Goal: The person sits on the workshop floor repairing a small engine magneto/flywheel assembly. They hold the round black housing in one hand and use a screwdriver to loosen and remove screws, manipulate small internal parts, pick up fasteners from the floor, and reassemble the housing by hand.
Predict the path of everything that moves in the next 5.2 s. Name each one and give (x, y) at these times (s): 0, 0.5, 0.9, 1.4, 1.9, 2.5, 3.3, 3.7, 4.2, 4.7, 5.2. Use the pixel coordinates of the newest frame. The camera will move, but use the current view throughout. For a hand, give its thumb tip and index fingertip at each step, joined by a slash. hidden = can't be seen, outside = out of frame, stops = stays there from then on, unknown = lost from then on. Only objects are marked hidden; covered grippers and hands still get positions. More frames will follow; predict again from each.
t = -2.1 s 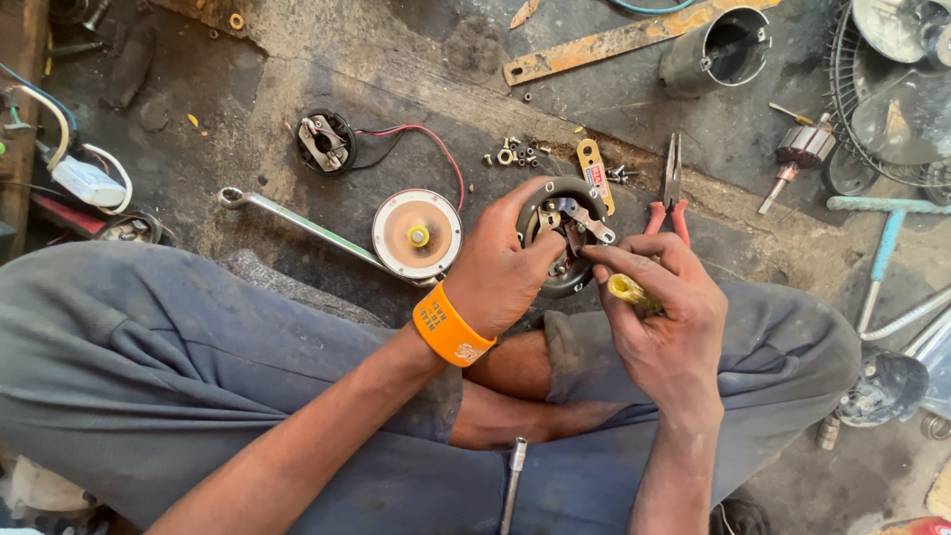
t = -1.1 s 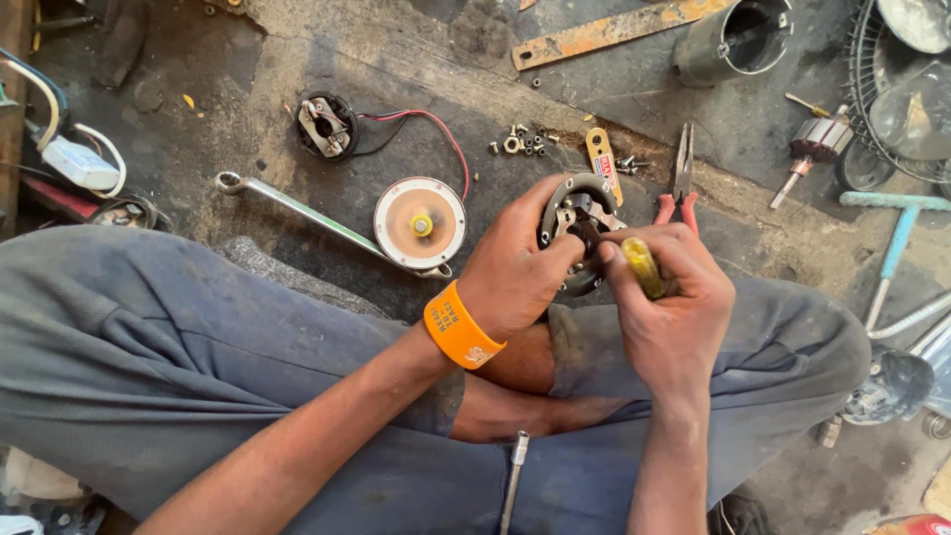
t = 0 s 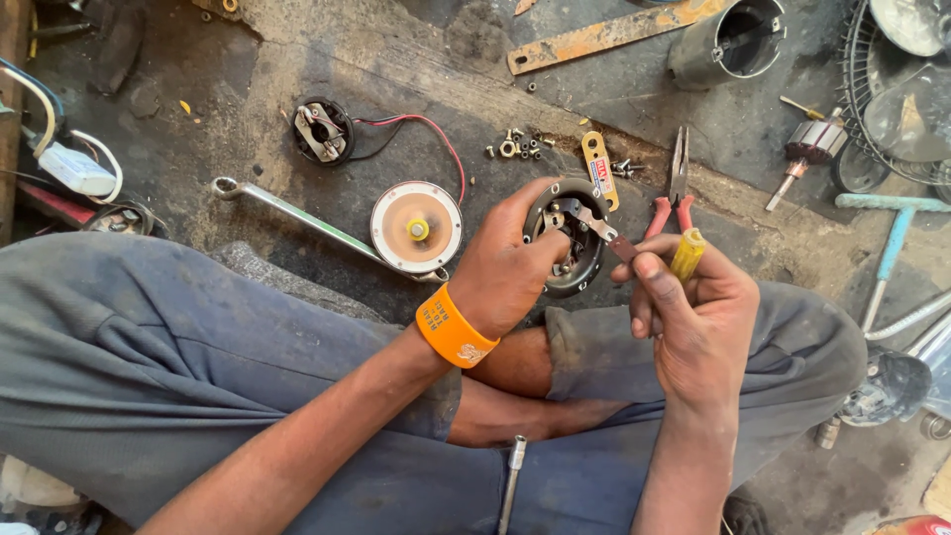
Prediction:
round black motor housing: (566, 238) (546, 235) (530, 286) (530, 304) (542, 315) stops
yellow-handled screwdriver: (684, 263) (703, 261) (732, 258) (809, 260) (835, 262) (718, 236) (752, 250) (723, 236) (726, 218) (750, 232) (776, 249)
dark gray sandpaper scrap: (117, 49) (117, 49) (117, 49) (117, 49) (117, 49) (117, 49) (117, 49) (117, 49) (117, 49) (283, 101) (447, 152)
small carbon brush: (623, 250) (652, 245) (690, 237) (779, 230) (819, 224) hidden hidden hidden hidden hidden hidden
left hand: (563, 236)/(586, 196) (559, 216)/(569, 200) (539, 275)/(530, 272) (532, 289)/(535, 266) (534, 261)/(525, 245) (532, 262)/(524, 233) (569, 267)/(565, 238) (589, 279)/(584, 259) (382, 52)/(376, 48) (214, 39)/(185, 20) outside
right hand: (646, 260)/(638, 248) (665, 258)/(660, 252) (707, 253)/(702, 244) (795, 254)/(786, 241) (832, 249)/(828, 229) (678, 239)/(672, 231) (714, 264)/(702, 242) (686, 234)/(682, 224) (690, 222)/(690, 204) (715, 224)/(702, 217) (744, 253)/(724, 239)

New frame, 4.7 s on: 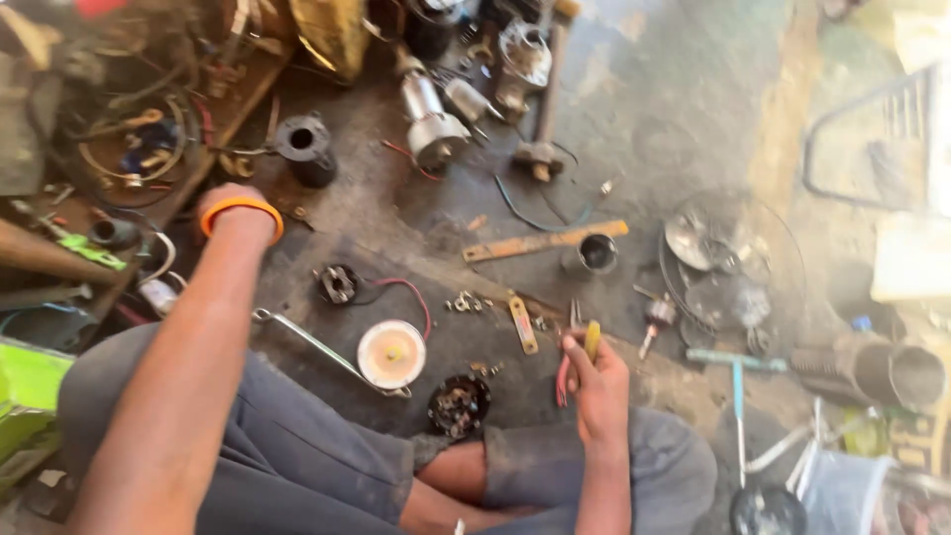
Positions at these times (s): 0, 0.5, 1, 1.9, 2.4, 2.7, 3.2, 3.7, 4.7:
yellow-handled screwdriver: (591, 343) (602, 350) (532, 323) (566, 324) (548, 327) (521, 325) (514, 326) (554, 324) (588, 323)
dark gray sandpaper scrap: (298, 253) (392, 281) (488, 309) (481, 325) (470, 324) (479, 336) (478, 341) (474, 328) (481, 340)
small carbon brush: hidden hidden hidden (518, 323) (507, 330) (512, 327) (519, 321) (527, 315) (540, 323)
left hand: (258, 211)/(242, 200) (291, 187)/(281, 167) (484, 329)/(498, 310) (479, 341)/(490, 329) (470, 335)/(486, 316) (473, 345)/(486, 328) (467, 348)/(475, 340) (469, 339)/(482, 326) (467, 354)/(487, 349)
right hand: (568, 337)/(563, 334) (583, 352)/(572, 344) (500, 327)/(499, 321) (524, 325)/(525, 322) (511, 334)/(513, 328) (487, 338)/(489, 336) (481, 342)/(485, 343) (533, 319)/(533, 321) (539, 324)/(552, 324)

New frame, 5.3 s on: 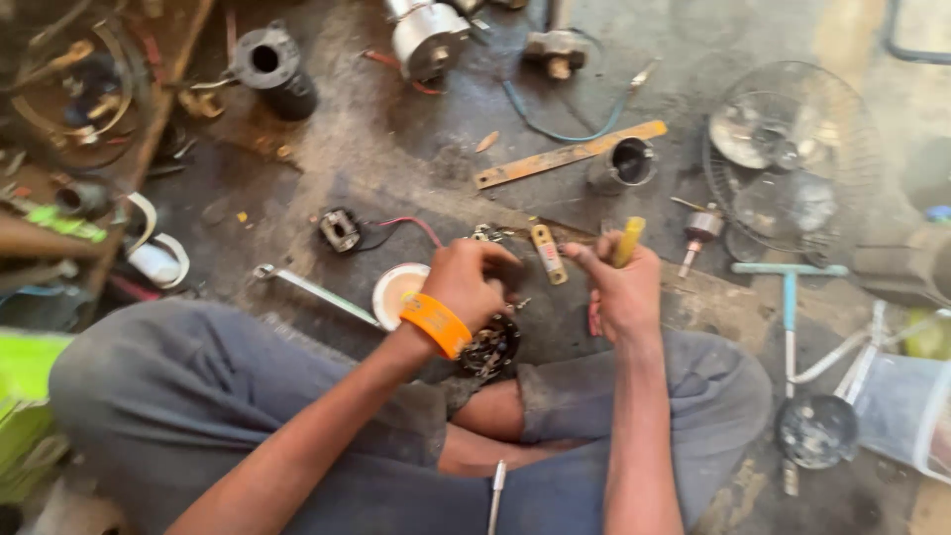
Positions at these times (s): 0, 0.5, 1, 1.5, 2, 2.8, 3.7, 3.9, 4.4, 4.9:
yellow-handled screwdriver: (627, 244) (613, 244) (548, 254) (563, 256) (601, 250) (561, 253) (591, 253) (591, 252) (598, 248) (598, 250)
dark gray sandpaper scrap: (508, 278) (521, 288) (512, 265) (516, 265) (500, 260) (520, 262) (510, 253) (511, 256) (502, 251) (490, 254)
left hand: (494, 285)/(518, 273) (506, 297)/(525, 280) (497, 284)/(520, 268) (501, 275)/(513, 252) (499, 270)/(514, 251) (510, 276)/(521, 262) (498, 265)/(511, 261) (503, 266)/(515, 262) (487, 257)/(492, 242) (482, 268)/(486, 249)
right hand: (565, 253)/(592, 262) (556, 246)/(584, 263) (512, 279)/(519, 281) (521, 272)/(528, 272) (545, 258)/(553, 255) (520, 274)/(528, 274) (556, 267)/(559, 249) (555, 266)/(557, 248) (576, 247)/(565, 243) (579, 247)/(568, 244)

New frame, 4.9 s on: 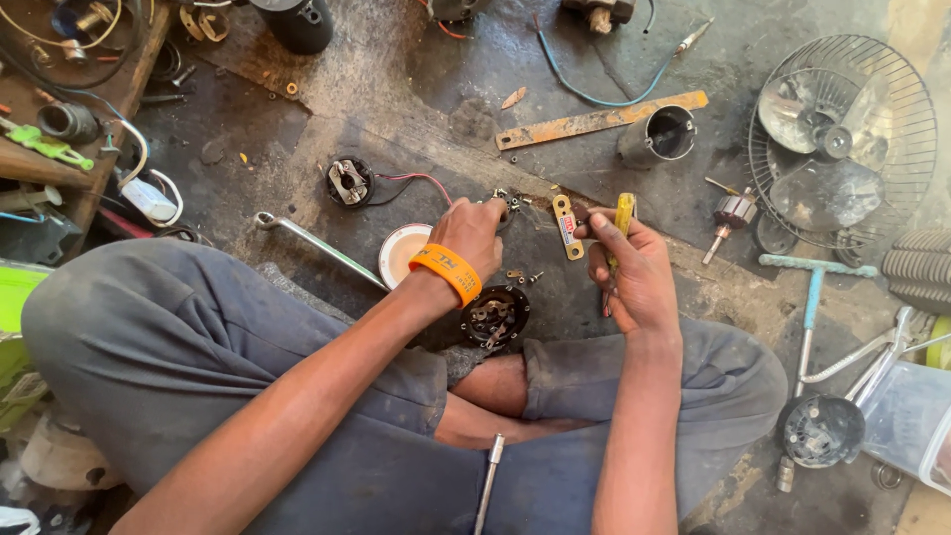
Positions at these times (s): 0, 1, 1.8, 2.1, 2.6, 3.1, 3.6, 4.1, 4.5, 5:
round black motor housing: (493, 317) (517, 300) (526, 256) stops
yellow-handled screwdriver: (621, 226) (626, 225) (589, 249) (578, 253) (597, 240) (603, 239) (576, 255) (570, 255) (567, 254) (589, 248)
small carbon brush: (581, 220) (586, 226) (546, 262) (548, 264) (553, 250) (561, 246) (547, 266) (546, 263) hidden hidden
left hand: (492, 234)/(498, 215) (509, 278)/(522, 259) (526, 229)/(530, 229) (529, 228)/(528, 220) stops
right hand: (601, 221)/(589, 217) (595, 227)/(597, 208) (557, 268)/(555, 258) (554, 271)/(547, 259) (567, 253)/(563, 240) (573, 248)/(570, 241) (556, 272)/(550, 263) (549, 269)/(548, 259) (549, 269)/(559, 255) (560, 256)/(570, 244)

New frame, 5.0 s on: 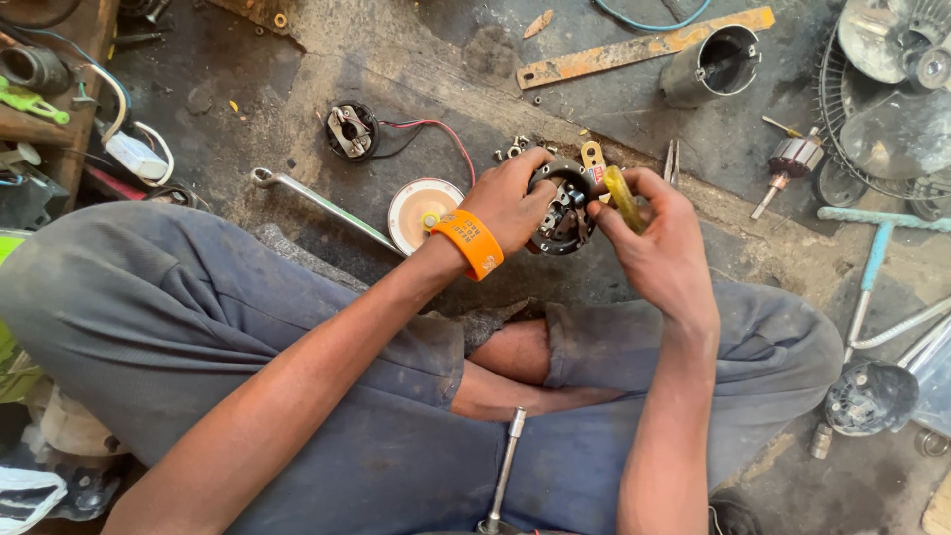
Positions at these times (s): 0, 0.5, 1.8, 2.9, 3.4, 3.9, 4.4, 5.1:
round black motor housing: (559, 208) (572, 203) (571, 203) (558, 199) (551, 193) (551, 241) stops
yellow-handled screwdriver: (624, 201) (610, 203) (607, 195) (617, 199) (651, 195) (642, 189) (617, 191) (606, 186)
small carbon brush: hidden hidden hidden hidden (596, 200) (593, 194) (584, 198) (565, 199)
left hand: (550, 181)/(554, 164) (567, 207)/(565, 163) (574, 223)/(566, 164) (565, 227)/(559, 168) (559, 165)/(570, 179) (580, 191)/(583, 205) (583, 203)/(575, 195) (582, 218)/(559, 219)
right hand: (590, 211)/(601, 197) (579, 215)/(609, 187) (575, 214)/(608, 185) (574, 215)/(597, 183) (605, 209)/(608, 195) (604, 200)/(602, 188) (586, 202)/(582, 195) (570, 200)/(571, 196)

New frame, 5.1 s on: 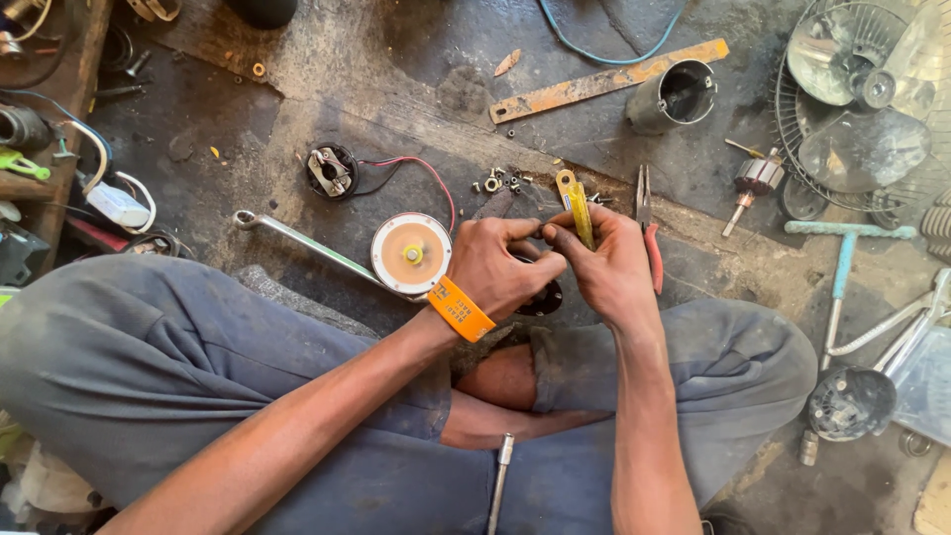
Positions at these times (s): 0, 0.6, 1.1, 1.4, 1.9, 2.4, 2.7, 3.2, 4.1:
round black motor housing: (529, 281) (529, 281) (512, 236) (517, 218) (523, 219) (524, 223) (527, 225) (530, 228) (538, 232)
yellow-handled screwdriver: (580, 215) (570, 212) (614, 199) (621, 205) (596, 220) (571, 230) (571, 230) (564, 235) (588, 223)
small carbon brush: (541, 232) (533, 234) (575, 200) (571, 209) (549, 225) (541, 231) hidden hidden hidden
left hand: (556, 252)/(536, 252) (555, 257)/(531, 252) (518, 163)/(524, 206) (521, 192)/(530, 189) (527, 215)/(513, 174) (534, 223)/(536, 197) (539, 228)/(532, 187) (543, 236)/(532, 187) (530, 244)/(542, 192)
right hand: (547, 231)/(547, 227) (540, 237)/(541, 232) (581, 203)/(578, 197) (581, 212)/(576, 201) (556, 231)/(552, 221) (543, 239)/(543, 234) (544, 238)/(546, 226) (542, 238)/(551, 223) (548, 236)/(575, 209)

